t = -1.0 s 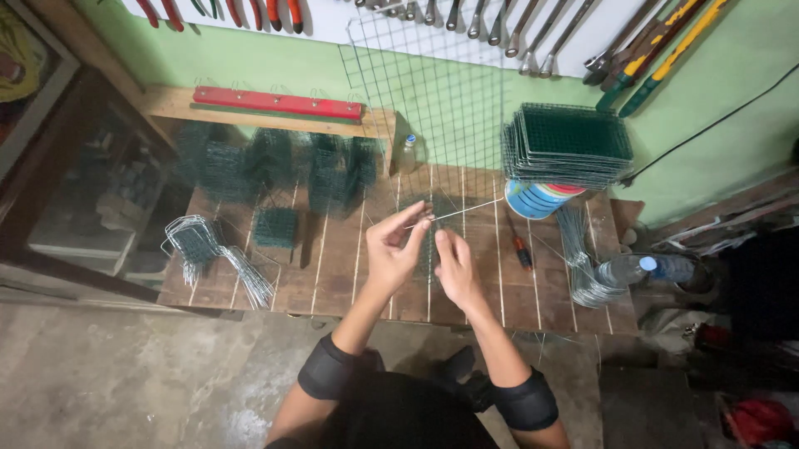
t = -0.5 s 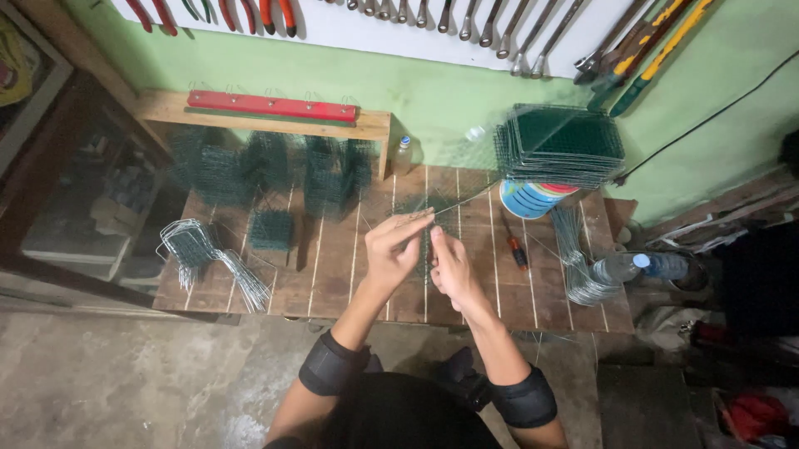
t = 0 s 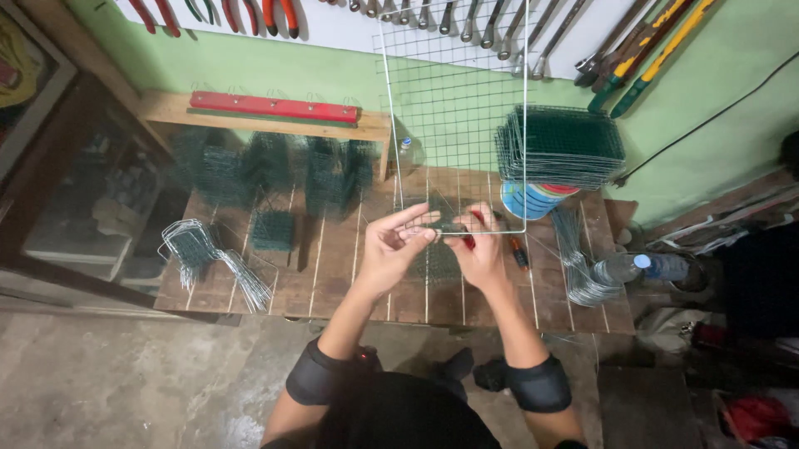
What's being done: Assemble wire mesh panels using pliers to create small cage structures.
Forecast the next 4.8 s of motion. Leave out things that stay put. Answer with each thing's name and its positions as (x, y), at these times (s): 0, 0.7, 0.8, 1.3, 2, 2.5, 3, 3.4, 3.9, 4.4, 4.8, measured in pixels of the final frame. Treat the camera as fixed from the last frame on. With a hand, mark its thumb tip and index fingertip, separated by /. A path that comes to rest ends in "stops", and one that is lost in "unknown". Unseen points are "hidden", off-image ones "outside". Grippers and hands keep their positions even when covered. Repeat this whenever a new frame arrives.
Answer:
green wire mesh panel with silver wire frame: (457, 118) (481, 139) (477, 129) (454, 119) (435, 117) (436, 116) (444, 121) (445, 116) (480, 152) (467, 122) (440, 103)
small red-handled pliers: (468, 234) (473, 226) (473, 225) (468, 233) (463, 248) (462, 246) (456, 247) (464, 247) (478, 231) (471, 231) (473, 246)
left hand: (429, 235)/(427, 205) (433, 238)/(435, 205) (434, 236)/(433, 203) (431, 233)/(426, 202) (433, 234)/(424, 206) (435, 236)/(429, 210) (435, 234)/(433, 219) (435, 235)/(429, 209) (436, 239)/(436, 204) (433, 229)/(429, 195) (417, 215)/(413, 189)
right hand: (442, 236)/(457, 223) (445, 244)/(459, 224) (448, 240)/(460, 227) (445, 238)/(457, 224) (443, 238)/(449, 224) (446, 237)/(446, 230) (447, 240)/(440, 233) (443, 239)/(456, 224) (444, 249)/(468, 228) (439, 232)/(462, 226) (455, 239)/(462, 238)

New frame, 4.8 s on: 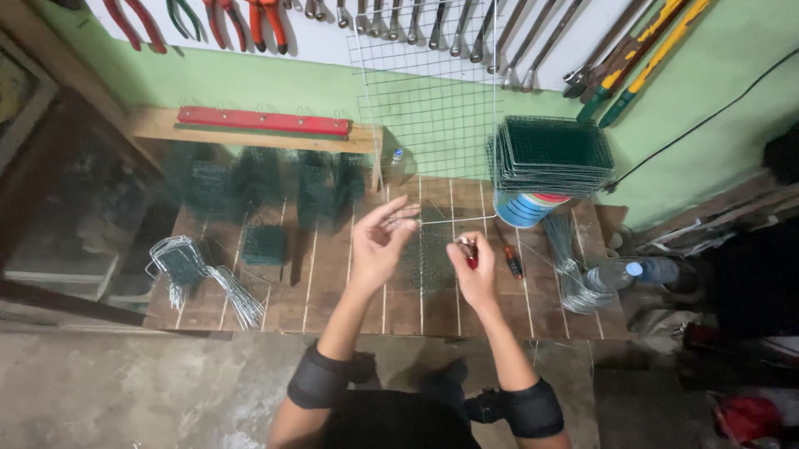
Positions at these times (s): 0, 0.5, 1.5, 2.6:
green wire mesh panel with silver wire frame: (432, 112) (469, 137) (498, 149) (508, 146)
small red-handled pliers: (469, 253) (498, 244) (526, 249) (531, 258)
left hand: (413, 225)/(407, 198) (426, 241)/(427, 215) (440, 245)/(443, 229) (449, 244)/(445, 224)
right hand: (451, 247)/(458, 245) (483, 235)/(476, 238) (510, 241)/(502, 248) (513, 249)/(505, 257)

